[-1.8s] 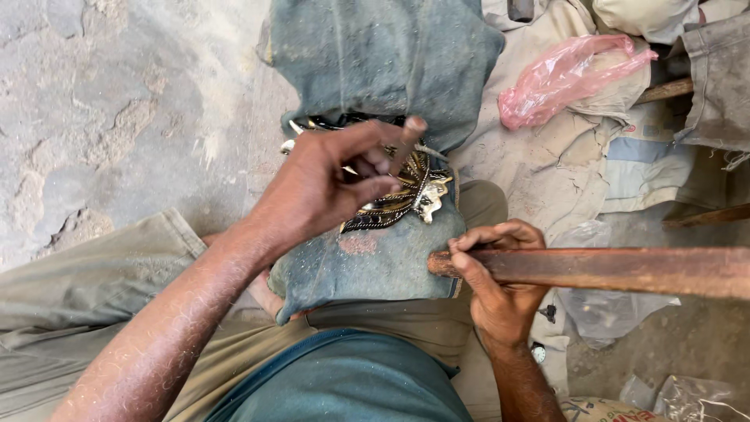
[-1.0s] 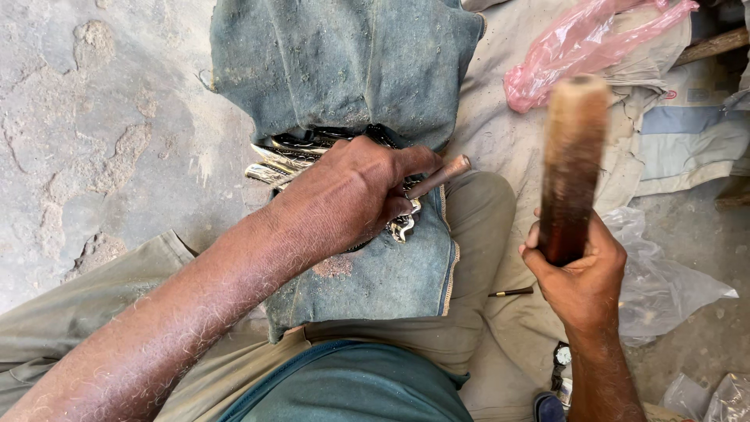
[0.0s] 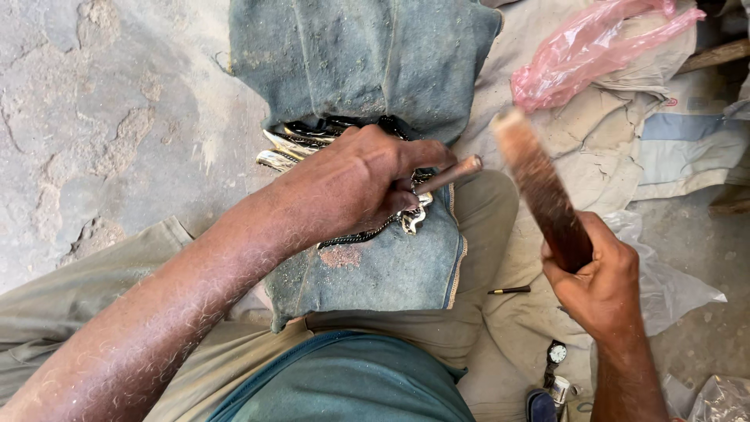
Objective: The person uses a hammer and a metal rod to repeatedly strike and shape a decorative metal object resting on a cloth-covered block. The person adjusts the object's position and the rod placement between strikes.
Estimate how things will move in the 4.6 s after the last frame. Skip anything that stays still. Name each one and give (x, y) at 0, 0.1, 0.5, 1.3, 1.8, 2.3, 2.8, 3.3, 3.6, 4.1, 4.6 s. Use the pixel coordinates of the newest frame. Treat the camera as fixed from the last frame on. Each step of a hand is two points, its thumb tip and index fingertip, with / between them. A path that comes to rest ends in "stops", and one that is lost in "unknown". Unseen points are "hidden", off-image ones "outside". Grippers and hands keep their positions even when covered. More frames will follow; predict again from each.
metal chisel rod: (446, 177) (440, 166) (438, 175) (438, 172) (439, 170) (431, 165) (425, 164) (413, 164) (416, 163) (404, 164) (405, 171)
wooden mallet stick: (545, 193) (656, 185) (542, 183) (661, 148) (597, 156) (601, 136) (534, 150) (635, 126) (551, 171) (635, 118) (568, 175)
left hand: (413, 197)/(447, 159) (410, 200)/(440, 149) (400, 199)/(432, 161) (406, 196)/(445, 144) (399, 194)/(436, 152) (401, 200)/(425, 151) (405, 201)/(421, 151) (390, 200)/(414, 141) (389, 200)/(414, 145) (383, 196)/(403, 147) (377, 202)/(396, 160)
right hand: (542, 256)/(552, 233) (549, 251)/(571, 222) (557, 241)/(565, 211) (552, 237)/(565, 208) (562, 236)/(572, 203) (564, 232)/(563, 198) (554, 222)/(563, 201) (572, 225)/(587, 192) (574, 232)/(582, 197) (565, 226)/(580, 188) (590, 230)/(599, 190)

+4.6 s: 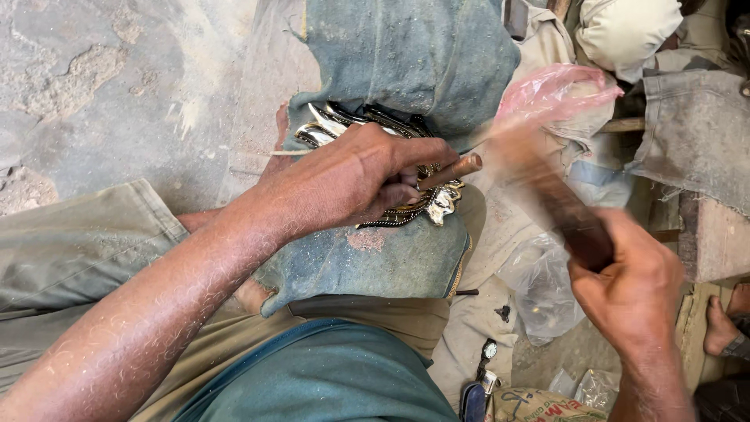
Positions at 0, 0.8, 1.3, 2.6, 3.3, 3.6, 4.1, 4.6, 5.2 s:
metal chisel rod: (449, 173) (440, 176) (430, 178) (421, 175) (410, 178) (368, 124) (384, 155) (384, 175) (385, 168)
wooden mallet stick: (553, 197) (645, 164) (560, 190) (588, 181) (723, 215) (695, 256) (675, 234) (520, 178) (525, 167)
left hand: (413, 198)/(445, 162) (410, 199)/(453, 155) (407, 199)/(443, 161) (394, 197)/(429, 159) (387, 203)/(420, 161) (375, 158)/(375, 105) (380, 191)/(396, 135) (381, 201)/(394, 165) (376, 195)/(391, 156)
right hand: (564, 242)/(578, 212) (577, 239)/(585, 210) (577, 241)/(592, 220) (584, 235)/(604, 199) (585, 230)/(607, 215) (562, 252)/(603, 237) (541, 257)/(586, 216) (552, 242)/(583, 216) (540, 242)/(576, 219)

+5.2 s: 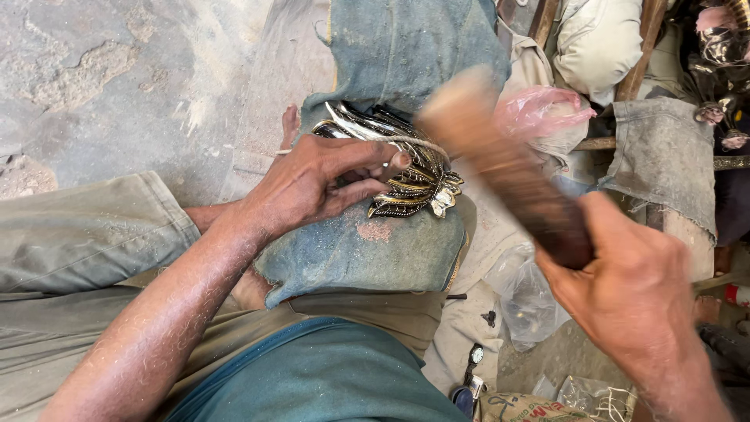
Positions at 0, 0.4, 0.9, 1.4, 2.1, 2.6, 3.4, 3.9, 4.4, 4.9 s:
wooden mallet stick: (516, 173) (549, 148) (490, 187) (520, 163) (495, 181) (510, 161) (488, 179) (543, 156) (482, 190) (526, 170)
left hand: (382, 194)/(398, 157) (381, 192)/(397, 155) (384, 191)/(392, 162) (379, 182)/(394, 147) (378, 188)/(395, 150) (373, 182)/(398, 144) (372, 180)/(398, 144) (367, 178)/(399, 142) (373, 178)/(397, 144) (366, 179)/(403, 144)
right hand: (528, 240)/(559, 220) (521, 237)/(549, 215) (527, 231)/(554, 222) (529, 232)/(553, 210) (521, 234)/(542, 206) (511, 229)/(534, 205) (507, 230)/(533, 213) (501, 232)/(526, 212) (506, 234)/(531, 221) (497, 237)/(524, 219)

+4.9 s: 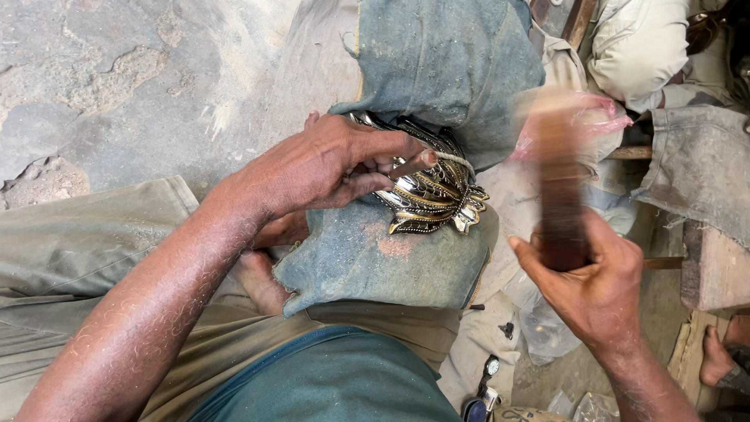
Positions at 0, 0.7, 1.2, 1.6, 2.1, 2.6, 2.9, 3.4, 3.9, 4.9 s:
metal chisel rod: (411, 166) (412, 167) (413, 166) (412, 164) (408, 163) (357, 120) (366, 129) (337, 107) (412, 154) (484, 197)
wooden mallet stick: (557, 182) (530, 189) (503, 190) (510, 188) (499, 191) (594, 254) (623, 159) (585, 130) (539, 183) (476, 225)
left hand: (391, 187)/(430, 154) (395, 190)/(438, 155) (384, 185)/(434, 152) (384, 181)/(434, 151) (371, 177)/(425, 147) (362, 163)/(367, 105) (363, 170)/(372, 116) (345, 154)/(348, 107) (413, 196)/(417, 164) (475, 207)/(489, 182)
right hand: (522, 250)/(552, 232) (516, 242)/(539, 232) (511, 244)/(533, 234) (516, 241)/(541, 232) (517, 249)/(539, 225) (476, 248)/(500, 225) (535, 191)/(579, 165) (513, 228)/(537, 189) (428, 255)/(458, 240) (475, 262)/(489, 248)

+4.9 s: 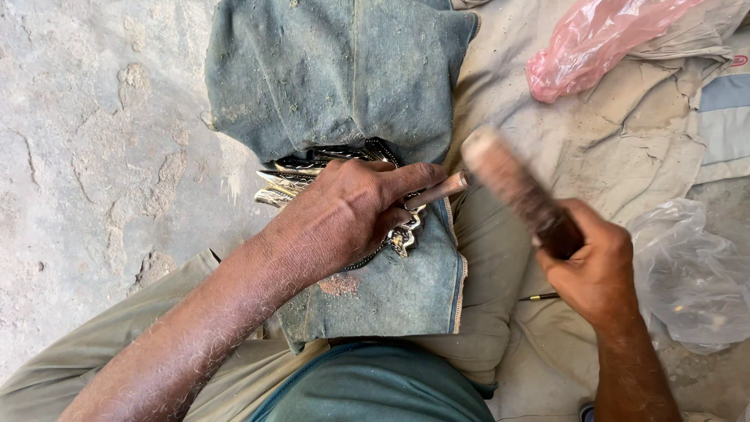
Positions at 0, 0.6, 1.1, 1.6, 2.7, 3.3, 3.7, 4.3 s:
metal chisel rod: (435, 192) (427, 191) (419, 201) (413, 215) (402, 216) (395, 219) (380, 220) (374, 212)
wooden mallet stick: (524, 195) (640, 158) (640, 161) (518, 197) (662, 161) (652, 156) (647, 152) (589, 161)
left hand: (423, 209)/(441, 170) (418, 206)/(435, 167) (398, 225)/(426, 176) (395, 228)/(417, 195) (384, 241)/(409, 195) (372, 246)/(400, 203) (365, 246)/(395, 203) (361, 240)/(384, 191)
right hand: (536, 241)/(546, 222) (539, 230)/(557, 199) (526, 241)/(537, 211) (540, 238)/(549, 215) (549, 237)/(560, 219) (557, 234)/(571, 217) (561, 231)/(574, 217) (568, 227)/(575, 213)

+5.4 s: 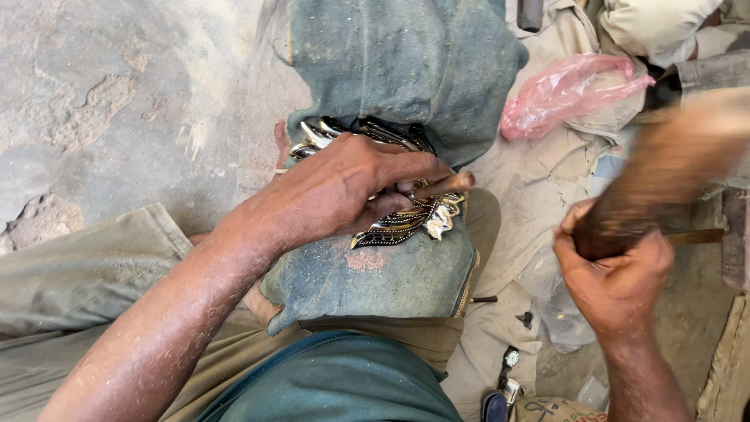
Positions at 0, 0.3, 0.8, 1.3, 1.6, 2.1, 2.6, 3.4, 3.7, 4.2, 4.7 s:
metal chisel rod: (442, 188) (439, 190) (437, 189) (438, 186) (432, 186) (432, 182) (423, 178) (419, 173) (419, 174) (413, 172) (407, 172)
wooden mallet stick: (656, 178) (542, 196) (659, 178) (545, 201) (644, 169) (554, 185) (575, 175) (551, 171) (623, 153) (536, 175) (628, 143)
left hand: (406, 209)/(450, 167) (408, 210)/(454, 174) (404, 214)/(447, 173) (404, 213)/(442, 173) (392, 209)/(440, 170) (390, 206)/(433, 168) (392, 205)/(430, 163) (387, 196)/(424, 158) (383, 198)/(416, 168) (380, 198)/(419, 160) (377, 197)/(417, 155)
right hand: (564, 234)/(581, 220) (561, 232)/(578, 216) (565, 232)/(585, 213) (572, 231)/(587, 212) (571, 227)/(587, 210) (570, 223)/(581, 209) (563, 224)/(579, 206) (565, 219)/(585, 194) (570, 223)/(582, 197) (570, 221)/(587, 195) (581, 214)/(591, 186)

